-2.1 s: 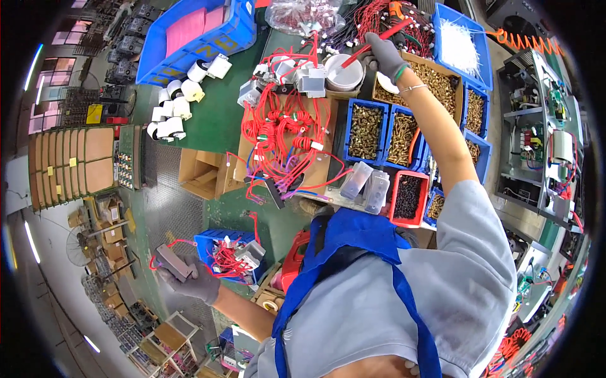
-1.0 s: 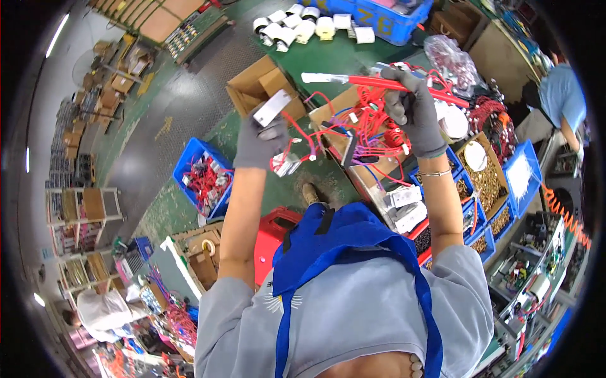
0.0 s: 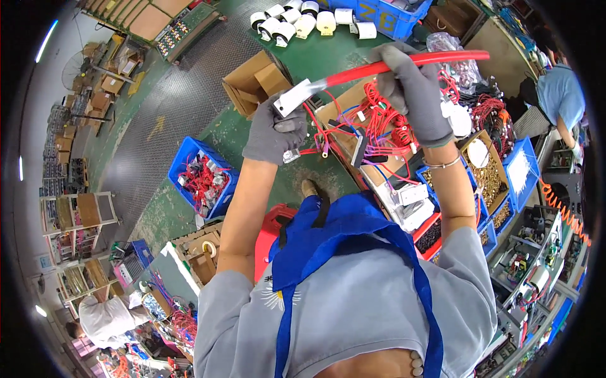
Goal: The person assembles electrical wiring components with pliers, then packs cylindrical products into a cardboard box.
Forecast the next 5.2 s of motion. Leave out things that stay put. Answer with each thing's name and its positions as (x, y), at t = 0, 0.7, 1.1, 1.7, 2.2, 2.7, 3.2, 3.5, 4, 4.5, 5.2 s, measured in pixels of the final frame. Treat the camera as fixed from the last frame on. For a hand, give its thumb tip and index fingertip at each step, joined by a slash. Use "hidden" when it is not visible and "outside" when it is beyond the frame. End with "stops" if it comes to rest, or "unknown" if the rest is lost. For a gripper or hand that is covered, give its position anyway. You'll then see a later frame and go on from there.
red-handled brush: (393, 64) (456, 104) (456, 109) (423, 70) (425, 92) (430, 98) (509, 78) (522, 93) (538, 135) (508, 115) (510, 124)
metal resistor block with red wire harness: (294, 97) (311, 99) (306, 99) (291, 110) (281, 112) (280, 115) (269, 114) (264, 106) (217, 119) (196, 139) (210, 59)
left hand: (285, 90)/(292, 92) (299, 95)/(309, 95) (296, 95)/(303, 97) (283, 102)/(296, 100) (270, 104)/(289, 102) (268, 108)/(285, 104) (259, 113)/(272, 105) (251, 101)/(260, 101) (207, 111)/(222, 108) (187, 121)/(198, 123) (197, 24)/(226, 29)
right hand: (389, 52)/(373, 60) (408, 68)/(394, 78) (401, 71)/(386, 79) (407, 50)/(392, 57) (397, 86)/(382, 78) (398, 94)/(384, 89) (390, 98)/(377, 88) (412, 87)/(399, 78) (511, 129)/(510, 121) (483, 120)/(483, 114) (464, 123)/(459, 119)

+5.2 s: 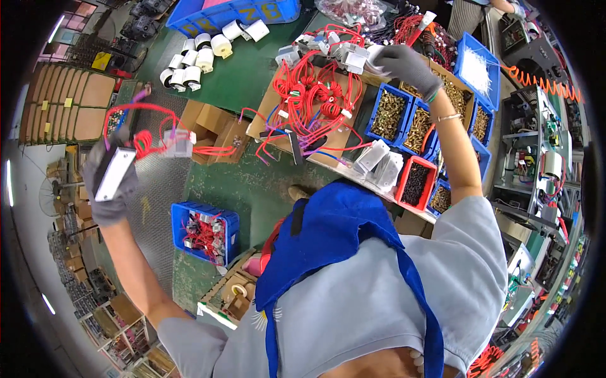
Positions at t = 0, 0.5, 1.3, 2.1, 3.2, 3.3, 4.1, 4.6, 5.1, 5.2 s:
metal resistor block with red wire harness: (116, 174) (241, 192) (313, 153) (264, 165) hidden hidden hidden hidden hidden hidden
open cardboard box: (213, 132) (213, 132) (213, 132) (213, 132) (207, 142) (211, 145) (244, 149) (245, 149) (248, 158) (248, 158)
left hand: (97, 150)/(117, 137) (243, 173)/(260, 159) (323, 131)/(305, 128) (242, 169)/(236, 152) (199, 156)/(194, 148) (201, 155)/(197, 147) (222, 150)/(214, 143) (218, 155)/(216, 147) (204, 156)/(212, 145) (202, 161)/(205, 154)
right hand: (374, 61)/(370, 60) (230, 26)/(208, 52) (293, 63)/(297, 39) (232, 96)/(229, 73) (203, 154)/(208, 150) (205, 155)/(210, 150) (237, 127)/(243, 123) (234, 136)/(243, 131) (256, 144)/(257, 135) (235, 148)/(240, 145)

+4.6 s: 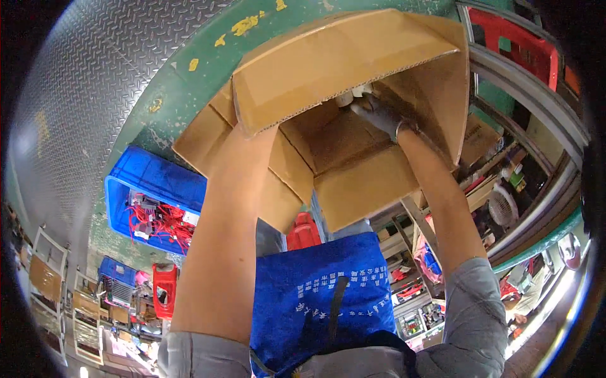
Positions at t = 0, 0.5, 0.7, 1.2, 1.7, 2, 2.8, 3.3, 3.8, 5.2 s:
open cardboard box: (336, 123) (359, 130) stops
cardboard divider sheet: hidden (345, 103) (295, 105) (325, 117) (285, 119) (297, 149) (223, 125) stops
left hand: (296, 124)/(287, 86) (299, 149)/(311, 106) (269, 141)/(275, 114) (301, 147)/(314, 125) (279, 186)/(274, 175) (285, 161)/(264, 141) (313, 105)/(310, 93) (315, 95)/(311, 91) (305, 103)/(301, 101) (318, 70)/(321, 68)
right hand: (355, 108)/(362, 96) (344, 112)/(350, 95) (313, 103)/(316, 93) (341, 68)/(344, 59) (297, 109)/(288, 108) (312, 101)/(308, 97) (334, 93)/(354, 72) (330, 95)/(349, 73) (299, 103)/(299, 93) (333, 82)/(326, 68)

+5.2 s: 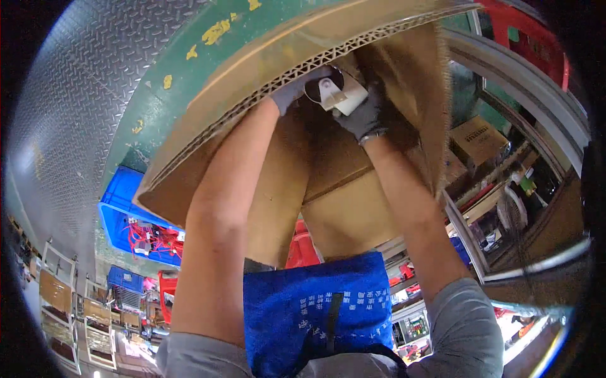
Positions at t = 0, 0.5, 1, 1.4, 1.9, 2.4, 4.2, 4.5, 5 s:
open cardboard box: (317, 137) (317, 137) (317, 137) (317, 137) (317, 137) (331, 118) (351, 136) stops
white cylindrical capacitor: (336, 92) (444, 322) (554, 315) (562, 243) stops
white cylindrical capacitor: hidden (413, 285) (523, 301) (534, 239) (548, 237) stops
white cylindrical capacitor: hidden (378, 344) (525, 336) (539, 268) stops
white cylindrical capacitor: hidden hidden hidden hidden hidden hidden (370, 81) (363, 91) (355, 91)
left hand: (332, 72)/(336, 69) (391, 353)/(404, 326) (512, 348)/(539, 332) (530, 274)/(553, 267) (451, 280)/(468, 271) (285, 134)/(271, 145) (364, 54)/(367, 27) (355, 62)/(361, 38) (346, 68)/(353, 47)
right hand: (350, 90)/(341, 72) (442, 278)/(423, 252) (526, 318)/(538, 292) (538, 251)/(545, 242) (531, 277)/(535, 266) (359, 284)/(372, 251) (348, 84)/(353, 67) (346, 76)/(356, 55) (347, 76)/(348, 68)

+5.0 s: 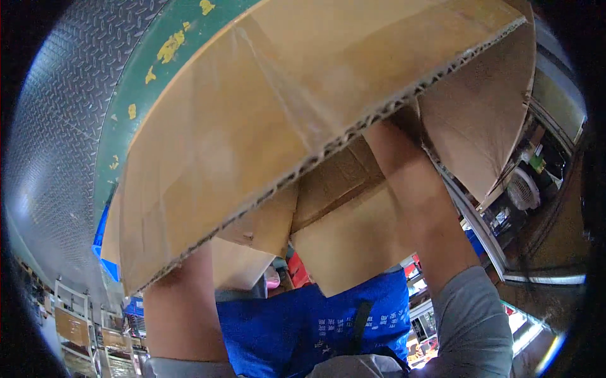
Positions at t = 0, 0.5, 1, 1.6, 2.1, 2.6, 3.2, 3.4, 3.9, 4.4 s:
white cylindrical capacitor: hidden hidden hidden (329, 146) hidden (542, 333) (549, 302) (561, 290) (564, 294) (566, 287)
white cylindrical capacitor: hidden hidden hidden (349, 76) outside (553, 300) (558, 241) (556, 237) (561, 237) (561, 239)
white cylindrical capacitor: (325, 93) (319, 94) (311, 99) hidden hidden (539, 311) (539, 268) stops
left hand: (300, 70)/(306, 40) (302, 85)/(311, 52) (286, 48)/(288, 25) (333, 158)/(324, 106) unknown
right hand: (309, 78)/(309, 67) (311, 89)/(305, 80) (313, 72)/(307, 71) (346, 131)/(344, 117) outside (537, 319)/(535, 310) (551, 267)/(541, 253) (548, 266)/(540, 250) (553, 253)/(555, 249) (551, 262)/(557, 257)

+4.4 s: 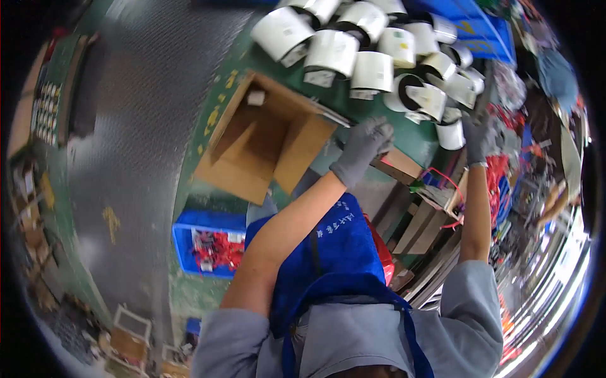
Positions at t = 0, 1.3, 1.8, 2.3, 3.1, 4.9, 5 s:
cardboard divider sheet: hidden (257, 127) (249, 140) (281, 109) hidden hidden hidden
white cylindrical capacitor: (256, 97) hidden (274, 108) (263, 127) hidden (258, 131) (256, 133)
left hand: (386, 127)/(390, 127) (264, 138)/(257, 134) (244, 136)/(252, 127) (259, 141)/(265, 137) (262, 148)/(268, 139) (254, 152)/(258, 149) (254, 152)/(260, 147)
right hand: (467, 114)/(484, 108) (262, 103)/(262, 89) (272, 108)/(275, 104) (258, 130)/(260, 129) (255, 118)/(253, 117) (261, 132)/(260, 126) (260, 141)/(258, 128)

